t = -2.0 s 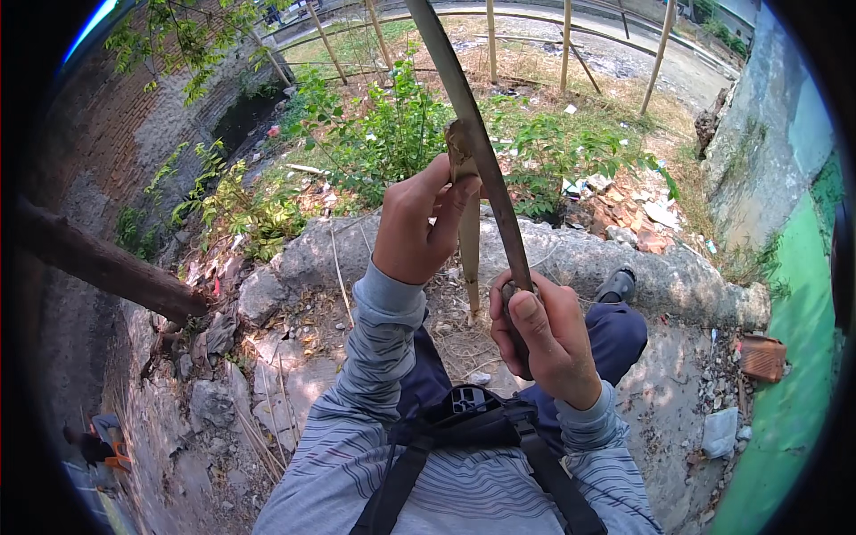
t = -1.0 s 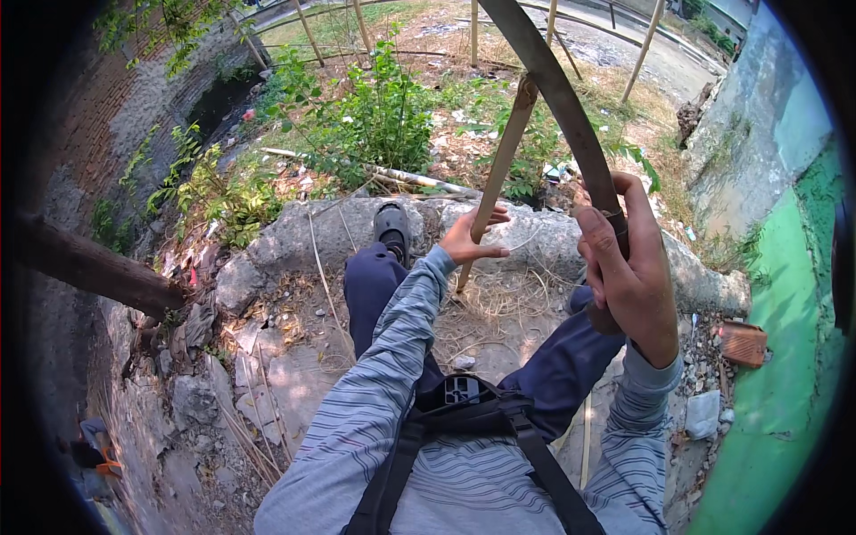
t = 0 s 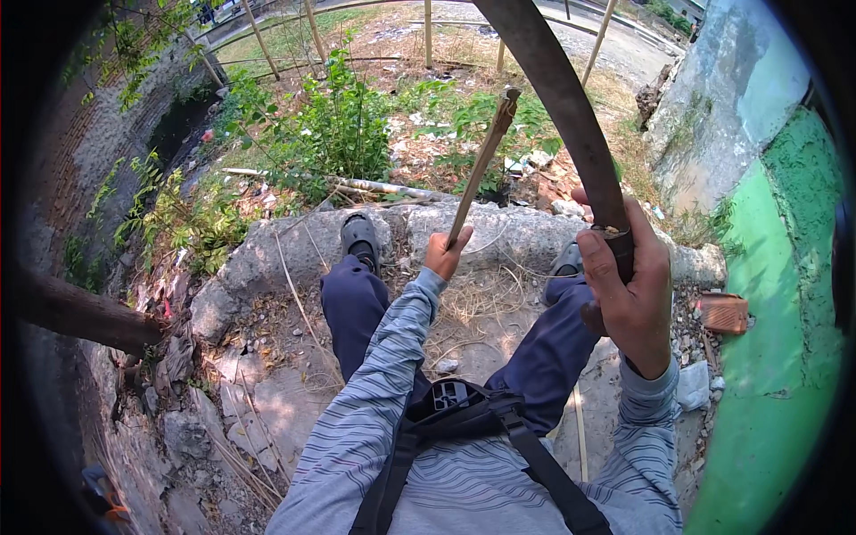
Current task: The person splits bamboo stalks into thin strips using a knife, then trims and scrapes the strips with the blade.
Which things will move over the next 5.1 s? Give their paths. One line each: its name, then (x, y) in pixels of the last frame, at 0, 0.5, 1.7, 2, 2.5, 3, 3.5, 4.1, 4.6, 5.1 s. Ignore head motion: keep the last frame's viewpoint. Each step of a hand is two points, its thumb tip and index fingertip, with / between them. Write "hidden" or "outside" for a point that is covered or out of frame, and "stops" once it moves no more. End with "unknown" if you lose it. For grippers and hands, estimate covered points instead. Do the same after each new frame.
machete with wooden handle: (567, 100) (527, 108) (436, 135) (473, 139) (545, 145) (551, 144) (590, 118) (612, 110) (773, 132) (675, 117)
bamboo strip: (481, 165) (465, 165) (402, 212) (422, 207) (464, 185) (474, 183) (509, 140) (522, 151) (600, 150) (531, 170)
left hand: (469, 230)/(456, 252) (464, 228)/(452, 252) (449, 243)/(444, 266) (449, 238)/(449, 262) (467, 250)/(463, 258) (465, 244)/(452, 265) (486, 187)/(475, 205) (499, 218)/(483, 207) (517, 202)/(508, 204) (473, 254)/(445, 219)
right hand: (580, 235)/(583, 202) (561, 228)/(564, 200) (512, 294)/(521, 229) (525, 284)/(522, 241) (550, 261)/(536, 242) (575, 279)/(574, 269) (597, 261)/(601, 260) (610, 264)/(612, 260) (686, 306)/(683, 286) (665, 241)/(658, 233)

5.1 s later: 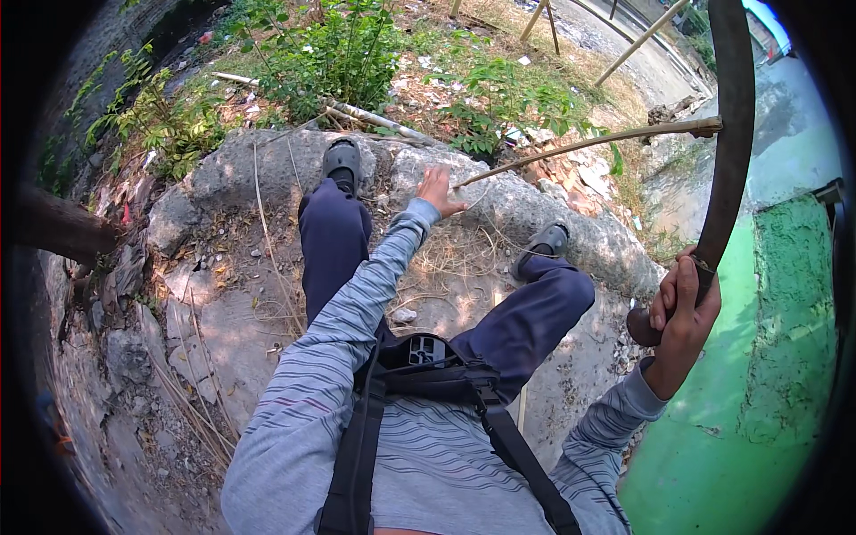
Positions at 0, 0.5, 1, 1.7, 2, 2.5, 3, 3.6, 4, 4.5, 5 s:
machete with wooden handle: (733, 158) (729, 108) (796, 104) (682, 97) hidden (737, 124) (743, 134) (755, 124) (802, 116) (776, 118) (785, 95)
bamboo strip: (582, 144) (560, 123) (586, 96) (539, 104) (601, 63) (569, 122) (580, 133) (589, 137) (615, 117) (612, 132) (599, 101)
left hand: (466, 208)/(445, 165) (446, 266)/(437, 245) (443, 263)/(429, 244) (443, 262)/(430, 241) (443, 261)/(428, 242) (442, 266)/(429, 246) (437, 271)/(426, 251) (438, 259)/(426, 240) stops
right hand: (690, 258)/(682, 248) (715, 175)/(705, 180) (777, 172)/(762, 164) (696, 162)/(690, 175) (814, 184)/(802, 180) (740, 190)/(730, 195) (741, 198)/(731, 207) (762, 189)/(752, 194) (803, 168)/(791, 170) (776, 161)/(766, 170) (789, 144)/(777, 147)

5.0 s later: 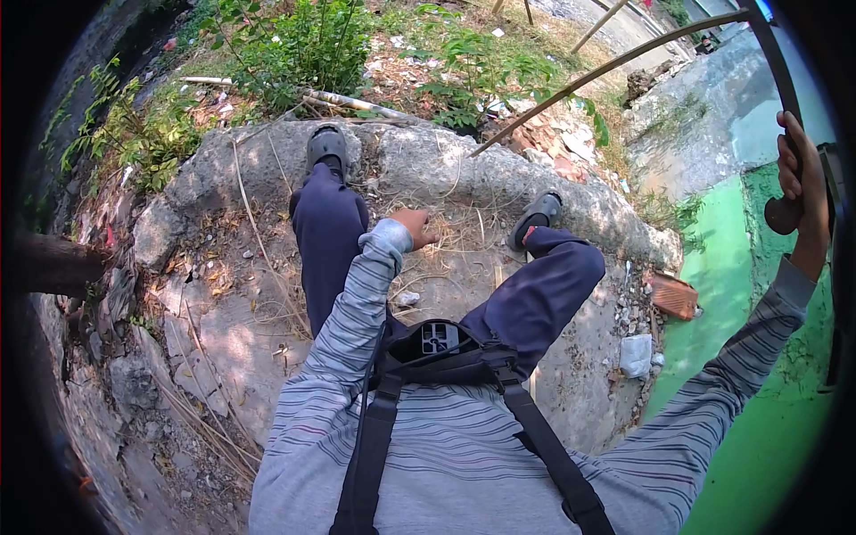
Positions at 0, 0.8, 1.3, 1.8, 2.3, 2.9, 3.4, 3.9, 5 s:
machete with wooden handle: (781, 74) (700, 28) (718, 31) (672, 66) (699, 67) (724, 52) (750, 48) (638, 86) (698, 76)
bamboo strip: (598, 72) (535, 59) (558, 94) (555, 105) (558, 107) (560, 86) (589, 76) (556, 104) (577, 70)
right hand: (786, 119)/(773, 120) (726, 63)/(718, 71) (739, 61)/(733, 72) (686, 109)/(666, 111) (712, 108)/(699, 119) (730, 93)/(717, 100) (754, 102)/(739, 105) (650, 134)/(640, 145) (702, 138)/(686, 139)

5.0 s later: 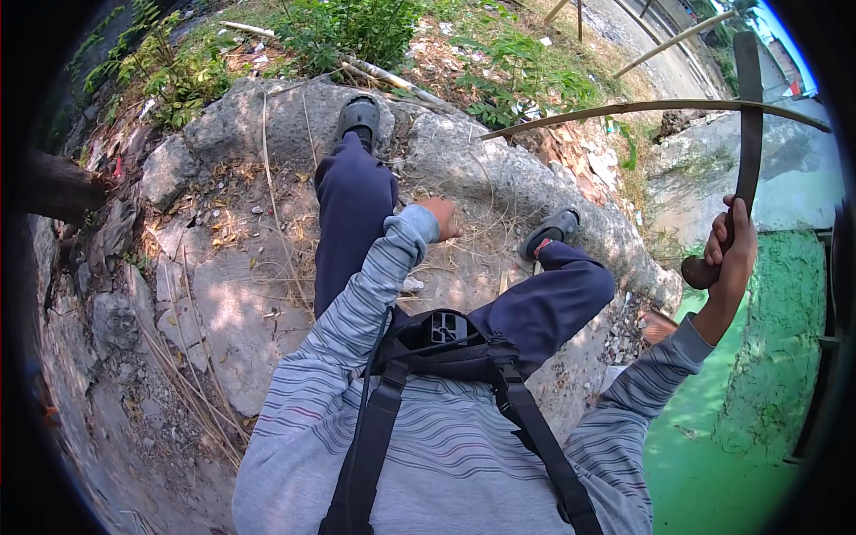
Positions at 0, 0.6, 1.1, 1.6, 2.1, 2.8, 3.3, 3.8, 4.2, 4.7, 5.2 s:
machete with wooden handle: (750, 144) (735, 123) (692, 114) (662, 121) (627, 145) (660, 136) (633, 142) (585, 161) (709, 116) (616, 119) (599, 138)
bamboo strip: (642, 106) (636, 97) (631, 94) (615, 100) (609, 119) (650, 108) (626, 118) (592, 120) (663, 88) (611, 90) (612, 109)
right hand: (741, 201)/(724, 198) (728, 174)/(710, 174) (695, 167)/(682, 172) (663, 166)/(652, 174) (623, 172)/(614, 181) (660, 171)/(650, 180) (631, 163)/(623, 174) (585, 182)/(584, 194) (696, 154)/(685, 164) (611, 151)/(606, 165) (589, 160)/(583, 170)

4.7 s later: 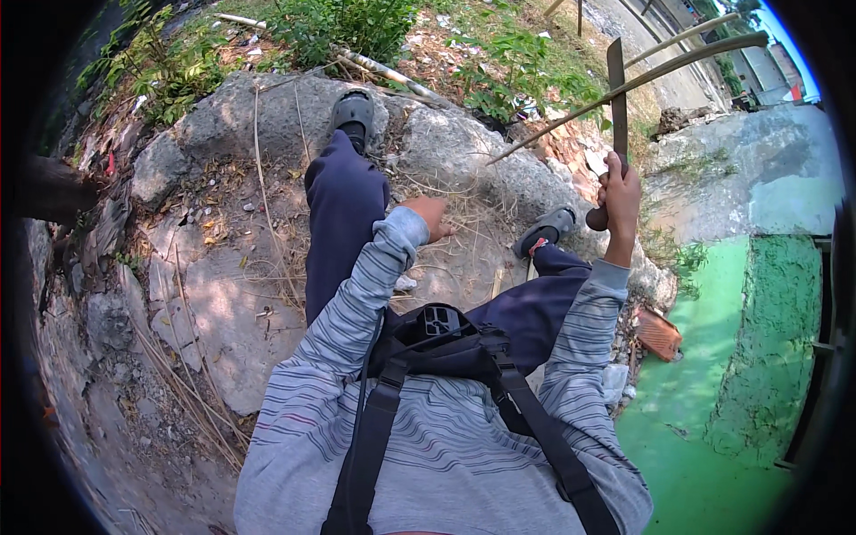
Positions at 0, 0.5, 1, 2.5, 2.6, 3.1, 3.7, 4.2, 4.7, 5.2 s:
machete with wooden handle: (619, 123) (601, 141) (653, 138) (599, 149) (600, 151) (532, 188) (542, 216) (674, 161) (651, 148) (576, 170)
bamboo strip: (615, 92) (615, 112) (662, 105) (603, 120) (607, 118) (558, 141) (593, 156) (679, 117) (668, 114) (606, 132)
left hand: (452, 235)/(437, 213) (458, 236)/(441, 213) (460, 236)/(444, 214) (459, 238)/(446, 219) (464, 230)/(453, 213) (548, 173)/(515, 96) (586, 161)/(580, 109) (471, 179)/(462, 160) (457, 209)/(447, 193) (464, 212)/(447, 192)
right hand: (614, 156)/(607, 169) (590, 164)/(584, 173) (639, 168)/(632, 180) (581, 180)/(577, 191) (583, 186)/(578, 196) (520, 228)/(517, 236) (531, 262)/(527, 264) (661, 218)/(640, 214) (640, 185)/(624, 186) (571, 198)/(561, 203)

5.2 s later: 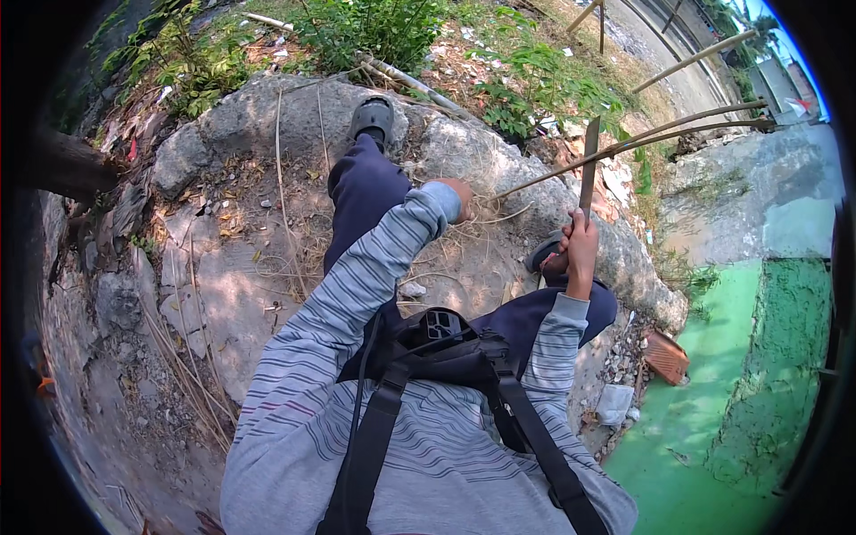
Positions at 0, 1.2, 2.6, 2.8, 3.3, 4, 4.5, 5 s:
machete with wooden handle: (587, 185) (561, 230) (582, 281) (584, 283) (589, 284) (606, 285) (607, 288) (595, 278)
bamboo strip: (618, 147) (638, 203) (648, 258) (651, 263) (657, 268) (671, 286) (668, 289) (672, 266)
pile of thin bamboo shavings: (468, 225) (466, 220) (500, 348) (500, 348) (500, 348) hidden hidden hidden
left hand: (474, 221)/(459, 200) (467, 214)/(461, 198) (425, 283)/(438, 263) (433, 305)/(446, 284) (415, 310)/(427, 286) (406, 320)/(415, 305) (405, 325)/(414, 307) (437, 336)/(448, 310)
right hand: (581, 212)/(570, 217) (550, 261)/(543, 268) (572, 309)/(561, 316) (572, 313)/(562, 320) (575, 311)/(564, 317) (587, 310)/(575, 315) (589, 310)/(576, 316) (576, 301)/(565, 307)

